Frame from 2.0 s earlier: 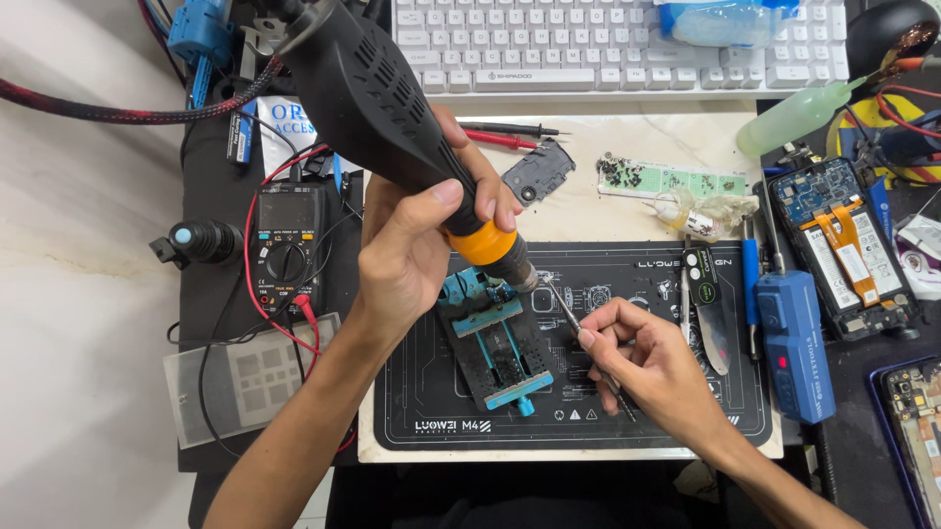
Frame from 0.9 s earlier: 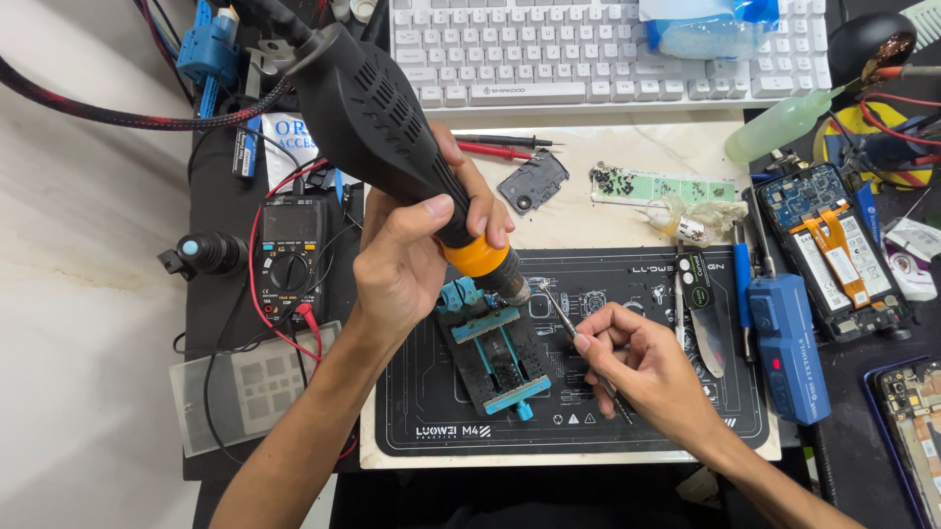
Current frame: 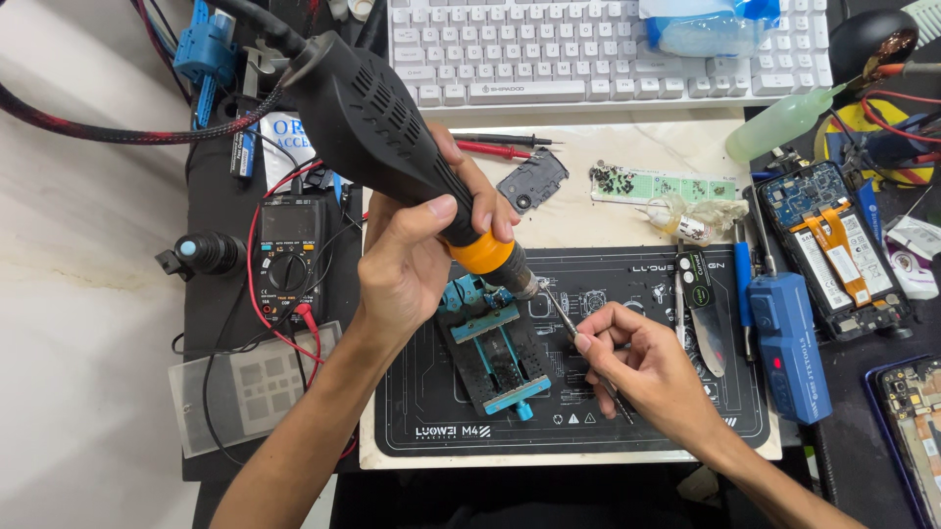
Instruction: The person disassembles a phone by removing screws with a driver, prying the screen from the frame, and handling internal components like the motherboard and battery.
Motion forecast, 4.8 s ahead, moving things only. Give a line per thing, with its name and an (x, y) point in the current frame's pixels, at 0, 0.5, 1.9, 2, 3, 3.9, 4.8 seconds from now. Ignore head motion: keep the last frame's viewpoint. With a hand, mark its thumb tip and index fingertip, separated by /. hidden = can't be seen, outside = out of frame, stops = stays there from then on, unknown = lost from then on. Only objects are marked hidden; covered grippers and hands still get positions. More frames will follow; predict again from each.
black and orange hot air gun: (387, 140) (382, 137) (366, 123) (366, 123) (370, 124) (379, 126) (371, 124)
metal tweezers: (585, 348) (583, 350) (567, 356) (566, 356) (567, 356) (571, 357) (575, 352)
left hand: (439, 209)/(458, 152) (433, 205)/(451, 156) (418, 189)/(434, 149) stops
right hand: (582, 343)/(578, 345) (578, 347)/(575, 348) (561, 353)/(561, 354) (560, 352)/(561, 352) (559, 351)/(559, 354) (563, 348)/(563, 355) (570, 346)/(567, 352)

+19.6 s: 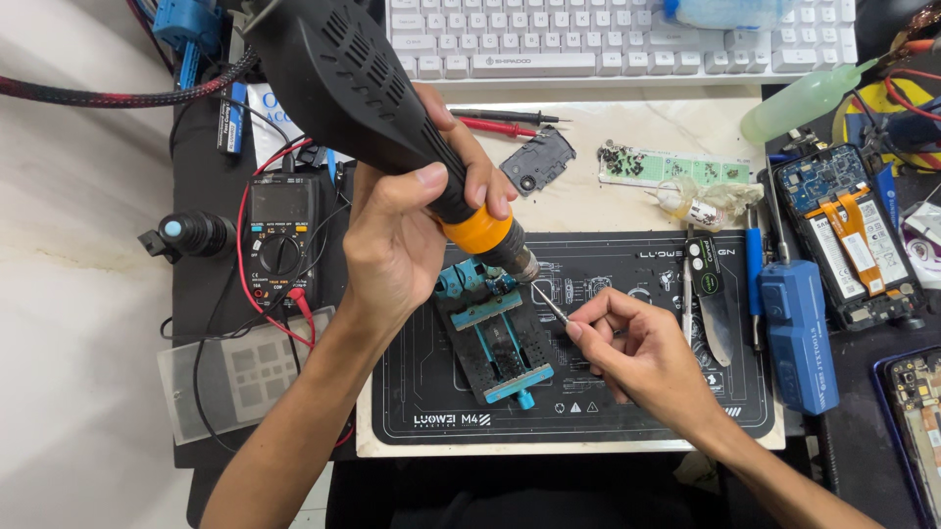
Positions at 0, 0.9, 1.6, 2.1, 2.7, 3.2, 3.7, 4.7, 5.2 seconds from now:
black and orange hot air gun: (373, 100) (307, 94) outside hidden hidden outside stops
metal tweezers: (582, 338) (582, 338) (579, 338) (579, 328) (618, 321) (656, 337) stops
black and teal circuit board clamp: (493, 331) (493, 331) (493, 331) (493, 331) (493, 331) (504, 344) (536, 335) (539, 344) (552, 342)
dirty cotton wad: (729, 194) (729, 194) (729, 194) (729, 194) (729, 194) (729, 194) (729, 194) (729, 194) (747, 211)
left hand: (425, 179)/(447, 129) (371, 154)/(393, 103) outside unknown
right hand: (573, 332)/(571, 335) (574, 333)/(571, 336) (584, 331)/(587, 334) (583, 327)/(582, 329) (607, 326)/(616, 315) (596, 355)/(624, 339) (590, 407)/(611, 398) (586, 410)/(609, 391) (770, 266)/(767, 242)

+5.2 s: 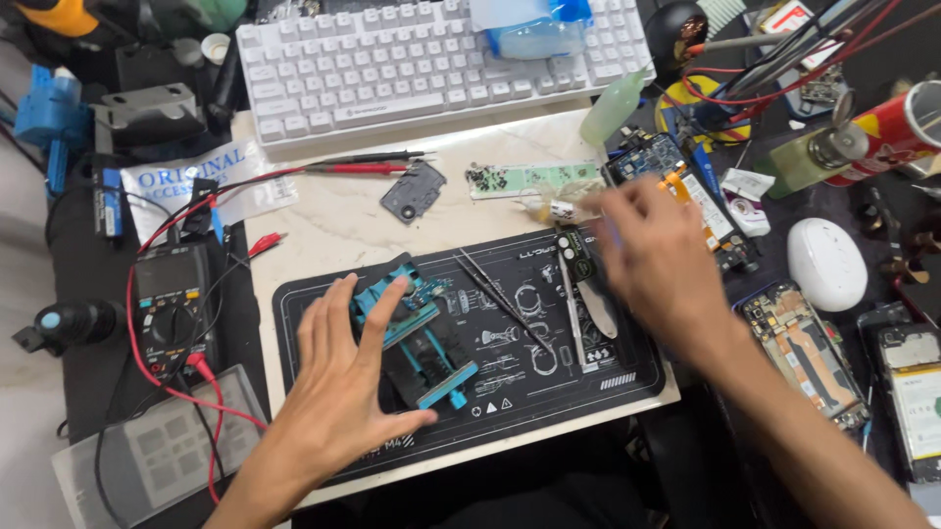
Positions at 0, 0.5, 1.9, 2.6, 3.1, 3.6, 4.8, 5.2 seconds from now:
metal tweezers: (504, 298) (504, 298) (504, 298) (504, 298) (504, 298) (504, 298) (532, 311) (536, 239)
black and teal circuit board clamp: (415, 338) (396, 350) stops
dirty cotton wad: (585, 201) (530, 221) (501, 286) (398, 232) (345, 225) stops
small cotton tuft: hidden hidden hidden (510, 304) (478, 299) (496, 292) hidden hidden
left hand: (437, 421)/(396, 280) (521, 289)/(515, 246) (508, 288)/(503, 325) (416, 239)/(415, 225) (441, 295)/(445, 254) (483, 305)/(484, 280) (419, 255)/(423, 255) (417, 236)/(415, 266)
right hand: (591, 238)/(583, 219) (562, 233)/(559, 216) (527, 297)/(513, 275) (524, 309)/(518, 302) (498, 296)/(489, 275) (511, 297)/(516, 264) (532, 313)/(514, 307) (524, 273)/(517, 258)

